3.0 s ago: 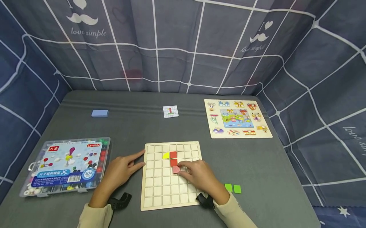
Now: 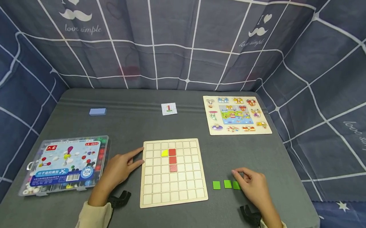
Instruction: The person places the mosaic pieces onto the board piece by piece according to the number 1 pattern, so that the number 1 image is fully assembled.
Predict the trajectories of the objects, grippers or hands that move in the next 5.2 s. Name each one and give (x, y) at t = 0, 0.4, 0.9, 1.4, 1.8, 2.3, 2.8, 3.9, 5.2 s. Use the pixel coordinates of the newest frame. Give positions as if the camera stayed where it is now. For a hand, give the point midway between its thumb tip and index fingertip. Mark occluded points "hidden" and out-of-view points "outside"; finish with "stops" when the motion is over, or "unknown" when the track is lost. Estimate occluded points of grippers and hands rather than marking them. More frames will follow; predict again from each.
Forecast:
green square tile: (236, 185) (236, 185) (236, 185) (236, 185) (236, 185) (236, 184) (234, 182) (233, 180) (187, 169)
right hand: (233, 175) (237, 183) (235, 189) (235, 190) (236, 189) (237, 189) (236, 187) (234, 185) (185, 172)

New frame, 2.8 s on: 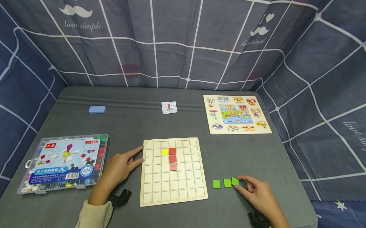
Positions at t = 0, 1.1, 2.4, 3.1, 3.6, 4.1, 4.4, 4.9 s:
green square tile: (234, 181) (233, 179) (187, 168) (170, 175) (166, 177) stops
right hand: (236, 186) (234, 184) (185, 171) (168, 178) (164, 181) (163, 180) (163, 180) (173, 181)

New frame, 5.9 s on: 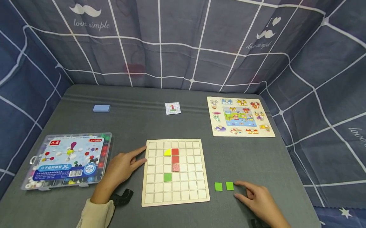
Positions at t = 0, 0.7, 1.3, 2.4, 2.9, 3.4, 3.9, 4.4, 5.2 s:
green square tile: (229, 186) (229, 186) (221, 181) (182, 175) (176, 176) stops
right hand: (234, 193) (229, 190) (221, 185) (181, 179) (174, 179) (172, 181) (182, 182) (211, 184) (219, 190)

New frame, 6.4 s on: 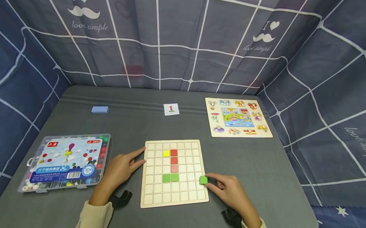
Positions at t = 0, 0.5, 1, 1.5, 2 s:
green square tile: (203, 180) (193, 177) (184, 175) stops
right hand: (204, 183) (193, 181) (184, 178) stops

